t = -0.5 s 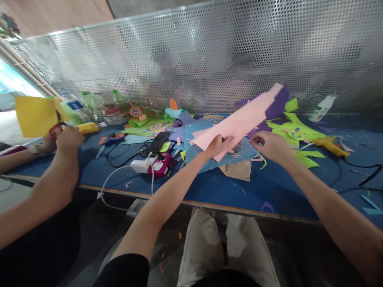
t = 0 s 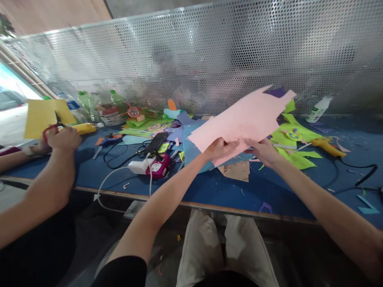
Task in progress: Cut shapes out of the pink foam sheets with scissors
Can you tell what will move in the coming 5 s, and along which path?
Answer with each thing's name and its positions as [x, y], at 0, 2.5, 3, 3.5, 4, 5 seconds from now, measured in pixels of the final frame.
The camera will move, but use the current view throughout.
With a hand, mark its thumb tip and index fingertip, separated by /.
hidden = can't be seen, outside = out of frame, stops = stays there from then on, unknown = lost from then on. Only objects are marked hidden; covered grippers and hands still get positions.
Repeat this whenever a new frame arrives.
large pink foam sheet: [242, 124] [231, 129] [228, 125] [231, 124] [226, 118] [226, 129]
pink foam heart: hidden hidden [305, 178] [286, 178] stops
white marker pen: [285, 147] [285, 147] [285, 147] [285, 147] [277, 149] [277, 148]
left hand: [241, 142]/[227, 149] [226, 130]/[226, 127] [222, 125]/[225, 126] [228, 129]/[230, 127] [225, 131]/[236, 138] [228, 155]/[234, 153]
right hand: [244, 140]/[241, 139] [252, 137]/[254, 139] [311, 178]/[305, 174] [286, 158]/[288, 157] [277, 152]/[276, 152] [277, 149]/[271, 148]

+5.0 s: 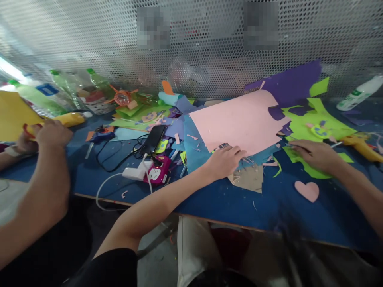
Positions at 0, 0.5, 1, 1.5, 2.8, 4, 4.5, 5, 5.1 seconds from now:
large pink foam sheet: [236, 125] [249, 138] [247, 138] [246, 137] [242, 136] stops
white marker pen: [295, 147] [307, 146] [293, 151] hidden [285, 152] [286, 156] [293, 153] [288, 162] [286, 162]
marker cap: hidden hidden hidden hidden [250, 170] [247, 177] stops
left hand: [238, 159]/[244, 155] [250, 181]/[254, 180] [266, 178]/[260, 161] [260, 179]/[250, 173] [247, 174]/[250, 168] [245, 180]/[239, 178] stops
right hand: [295, 149]/[287, 145] [307, 146]/[298, 143] [289, 153]/[281, 151] [260, 176]/[258, 173] [288, 144]/[264, 151] [266, 154]/[277, 158] [273, 150]/[281, 155] [273, 154]/[276, 161] [272, 155]/[276, 162]

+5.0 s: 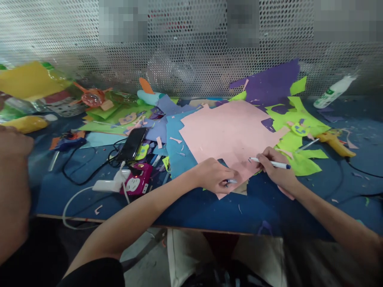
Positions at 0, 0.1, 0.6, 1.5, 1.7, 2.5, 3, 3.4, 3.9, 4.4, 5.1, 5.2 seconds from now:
white marker pen: [271, 163] [269, 163] [267, 166] [266, 166] [265, 167] [265, 166] [269, 159] [263, 159] [263, 161] [266, 160] stops
right hand: [258, 156]/[261, 163] [257, 156]/[260, 163] [255, 160]/[258, 165] [252, 162]/[256, 166] [250, 164]/[256, 168] [250, 164]/[256, 169] [254, 156]/[261, 163] [247, 161]/[256, 163] [247, 163]/[258, 165] [249, 160]/[261, 163] stops

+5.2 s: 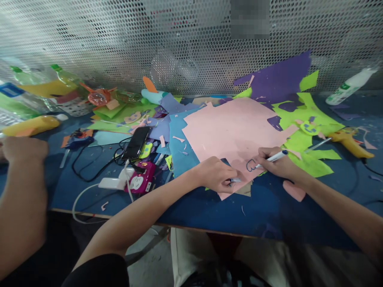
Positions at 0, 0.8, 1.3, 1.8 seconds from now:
left hand: [232, 184]/[228, 181] [232, 184]/[232, 180] [232, 184]/[230, 181] [232, 183]/[236, 179]

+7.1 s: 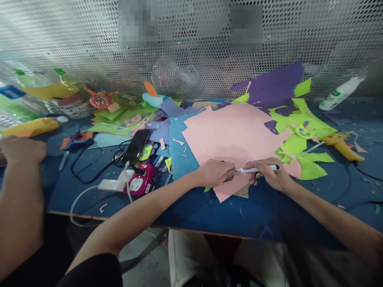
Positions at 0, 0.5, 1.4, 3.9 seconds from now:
large pink foam sheet: [230, 141] [230, 141] [235, 150] [190, 95]
white marker pen: [259, 169] [256, 171] [331, 150] [324, 156]
left hand: [234, 174]/[230, 175] [234, 175]/[230, 175] [240, 196]/[240, 187] [184, 116]/[182, 116]
right hand: [254, 164]/[245, 169] [254, 166]/[245, 173] [327, 151]/[313, 141] [232, 148]/[233, 137]

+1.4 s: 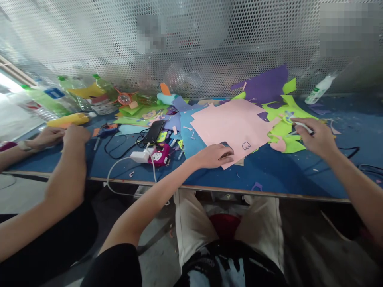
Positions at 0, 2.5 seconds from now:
large pink foam sheet: [230, 128] [196, 91]
left hand: [234, 159]/[235, 157] [192, 105]/[190, 106]
right hand: [299, 127]/[291, 121] [230, 132]/[230, 123]

